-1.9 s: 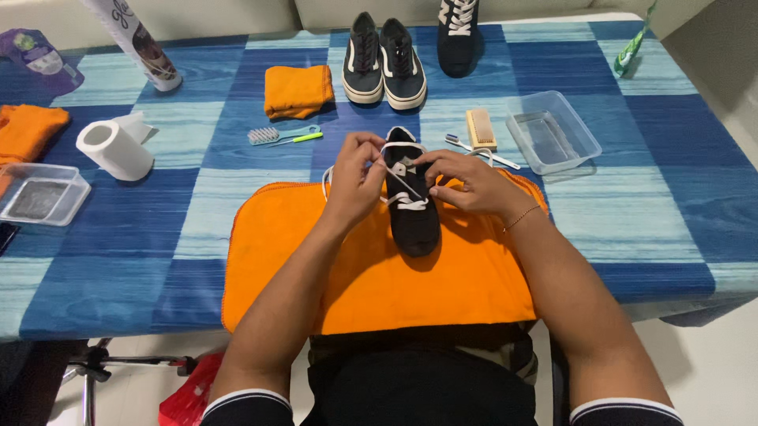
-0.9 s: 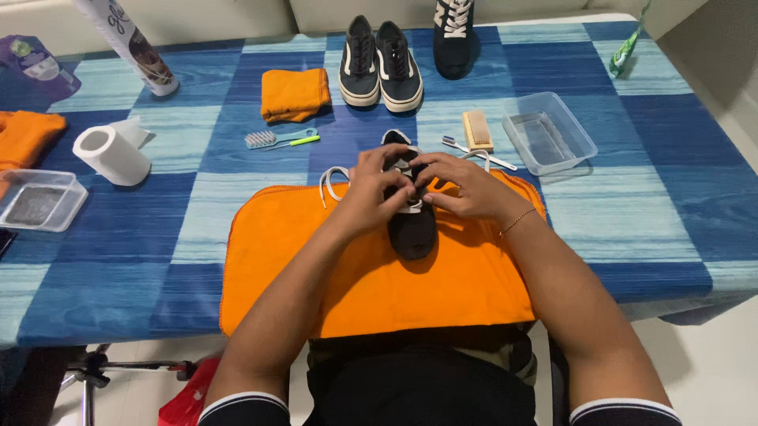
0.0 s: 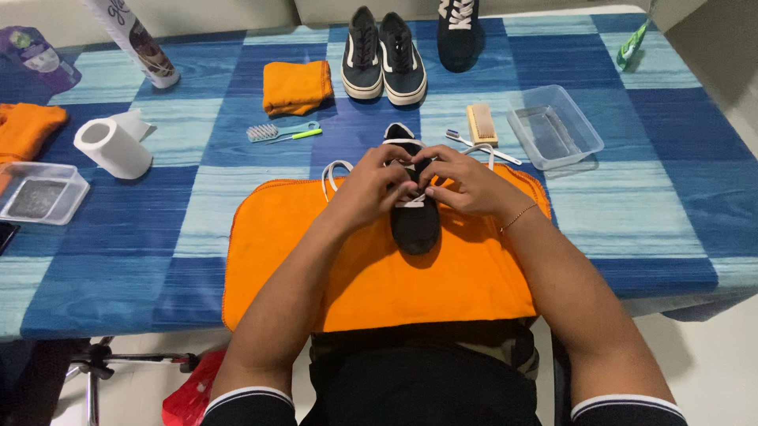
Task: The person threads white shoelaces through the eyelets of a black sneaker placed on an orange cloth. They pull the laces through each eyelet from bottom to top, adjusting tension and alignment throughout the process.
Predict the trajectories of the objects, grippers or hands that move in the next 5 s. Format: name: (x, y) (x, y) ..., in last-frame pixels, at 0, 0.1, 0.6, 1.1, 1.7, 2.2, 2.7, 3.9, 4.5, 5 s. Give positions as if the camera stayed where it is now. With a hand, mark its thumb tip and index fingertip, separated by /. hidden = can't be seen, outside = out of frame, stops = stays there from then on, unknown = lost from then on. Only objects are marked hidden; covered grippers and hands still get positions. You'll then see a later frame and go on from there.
white shoelace: (410, 195) (408, 192) (395, 186) (428, 182) (413, 133) (416, 159) (414, 177) (415, 160) (427, 142) (424, 155)
left hand: (414, 184)/(406, 187) (410, 176)/(403, 179) (372, 152)/(352, 168) (418, 197)/(433, 181) (331, 128)/(323, 123) (326, 124)/(325, 126) (377, 206)/(393, 197) (369, 167)/(383, 149) (355, 166)/(364, 158) (342, 133)/(344, 129)
right hand: (426, 190)/(421, 188) (426, 187)/(420, 187) (431, 185)/(427, 185) (405, 203)/(404, 177) (496, 120)/(494, 122) (541, 98)/(516, 121) (432, 163)/(431, 144) (470, 134)/(466, 127) (542, 101)/(537, 100) (554, 160)/(538, 150)

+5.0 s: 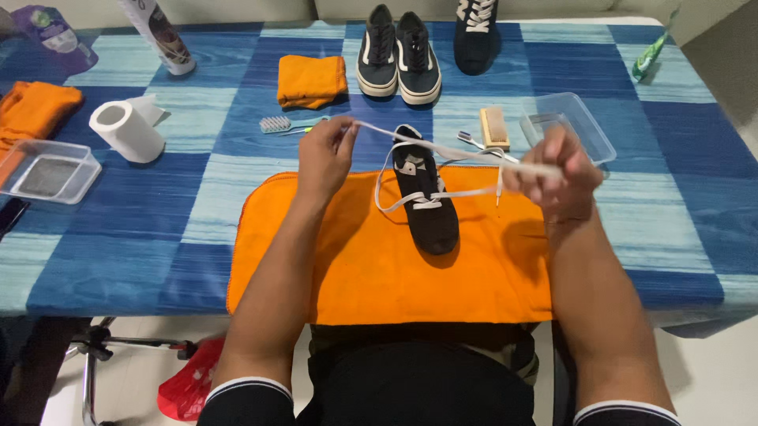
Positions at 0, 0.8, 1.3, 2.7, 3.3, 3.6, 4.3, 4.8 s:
white shoelace: (438, 154) (424, 200) (422, 201) (421, 200) (420, 201) (416, 200) (428, 193) (429, 194)
left hand: (357, 128)/(359, 124) (394, 161)/(395, 173) (402, 186)/(399, 177) (409, 193)/(400, 187) (409, 193)/(406, 189) (414, 191)/(414, 172) (411, 194)/(411, 179) (410, 194)/(413, 178)
right hand: (570, 166)/(554, 155) (453, 160)/(446, 153) (441, 170)/(435, 166) (431, 181)/(428, 181) (427, 186)/(421, 186) (423, 188)/(422, 188) (472, 140)/(472, 143) (468, 161)/(478, 161)

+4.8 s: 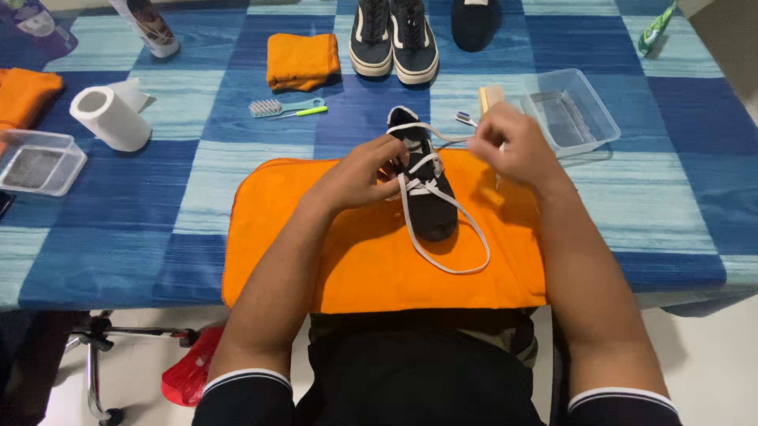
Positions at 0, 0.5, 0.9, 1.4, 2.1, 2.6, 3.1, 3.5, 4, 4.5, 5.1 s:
white shoelace: (425, 180) (429, 187) (458, 158) (437, 146) (436, 178) (427, 171) (437, 155) (436, 161) (419, 174) (417, 177) (426, 178)
left hand: (405, 180)/(408, 163) (408, 181)/(414, 162) (411, 182)/(416, 161) (421, 192)/(414, 165) (408, 188)/(410, 163) (401, 181)/(407, 163) (393, 183)/(397, 163) (392, 183)/(398, 163) (396, 179)/(400, 162) (397, 179)/(405, 164) (404, 183)/(410, 167)
right hand: (466, 145)/(476, 144) (491, 241)/(469, 232) (531, 130)/(511, 105) (528, 126)/(510, 104) (466, 137)/(466, 125) (447, 136)/(447, 139) (543, 91)/(542, 94) (522, 117)/(524, 113) (432, 158)/(435, 160) (425, 168)/(430, 170) (434, 163)/(447, 165)

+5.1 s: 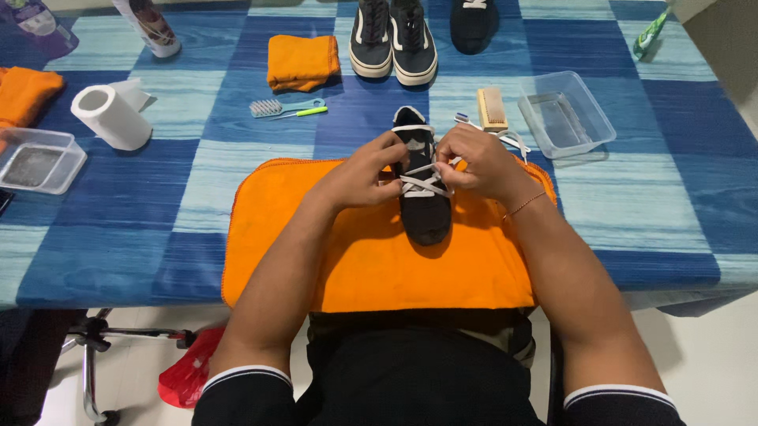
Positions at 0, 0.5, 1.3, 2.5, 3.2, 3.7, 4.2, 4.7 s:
black sneaker with white heel trim: (422, 178) (412, 176) stops
white shoelace: (423, 179) (431, 156) (404, 173) (408, 170) (410, 168) (415, 166) (417, 167) (422, 162)
left hand: (402, 184)/(408, 167) (393, 186)/(399, 164) (386, 178)/(389, 159) (394, 177)/(389, 171) (388, 170)/(399, 164) (388, 180)/(391, 170) (394, 183)/(393, 166) (396, 181)/(390, 168)
right hand: (431, 164)/(444, 166) (489, 127)/(502, 133) (417, 166)/(424, 163) (442, 159)/(453, 163) (441, 148)/(446, 154) (454, 152)/(465, 156) (453, 158)/(464, 161) (460, 142)/(476, 146)

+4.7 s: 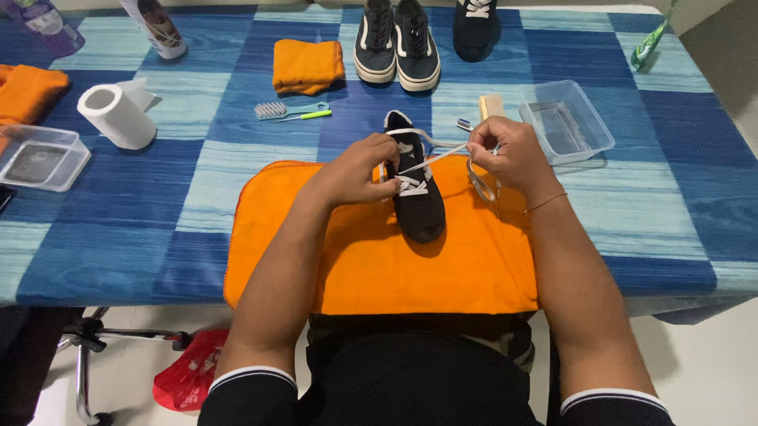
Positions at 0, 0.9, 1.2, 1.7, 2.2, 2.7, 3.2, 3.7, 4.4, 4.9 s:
white shoelace: (426, 166) (415, 177) (421, 179) (418, 186) (429, 173) (421, 174) (440, 166) (432, 181) (446, 181) (435, 158)
left hand: (401, 184)/(395, 170) (401, 199)/(392, 197) (408, 180)/(426, 178) (422, 177)/(408, 154) (407, 168)/(406, 178) (395, 170)/(415, 135) (377, 171)/(396, 153) (421, 163)/(431, 165) (460, 198)/(438, 177) (369, 131)/(385, 149)
right hand: (464, 146)/(480, 150) (430, 177)/(436, 175) (415, 197)/(407, 165) (417, 189)/(407, 173) (449, 167)/(449, 175) (436, 179)/(424, 180) (486, 179)/(478, 192) (430, 174)/(431, 124) (429, 184)/(436, 165) (499, 114)/(487, 129)

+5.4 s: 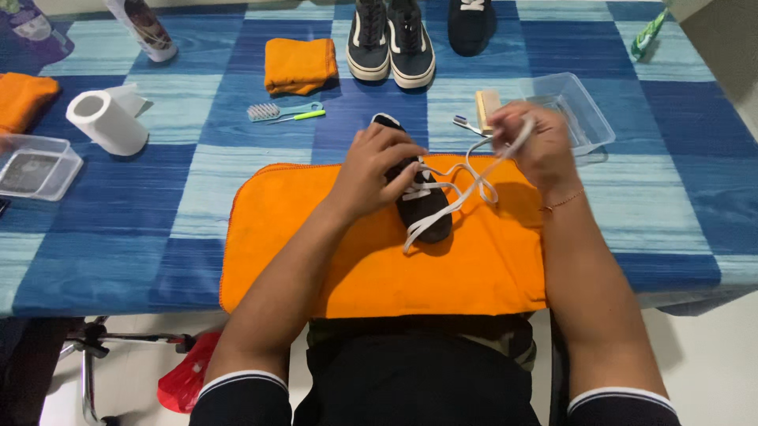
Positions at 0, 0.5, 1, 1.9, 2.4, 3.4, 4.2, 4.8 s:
white shoelace: (462, 193) (437, 195) (432, 191) (426, 191) (425, 190) (417, 189) (415, 188) (395, 163)
left hand: (418, 164)/(423, 154) (420, 158)/(423, 158) (400, 171)/(407, 168) (411, 172)/(396, 184) (411, 177)/(408, 176) (398, 161)/(394, 163) (390, 154)/(395, 137) (338, 109)/(353, 116)
right hand: (505, 115)/(491, 119) (439, 179)/(433, 177) (437, 158)/(427, 161) (423, 166)/(431, 160) (420, 168)/(427, 170) (422, 173)/(416, 167) (429, 172)/(419, 170) (431, 169)/(426, 169)

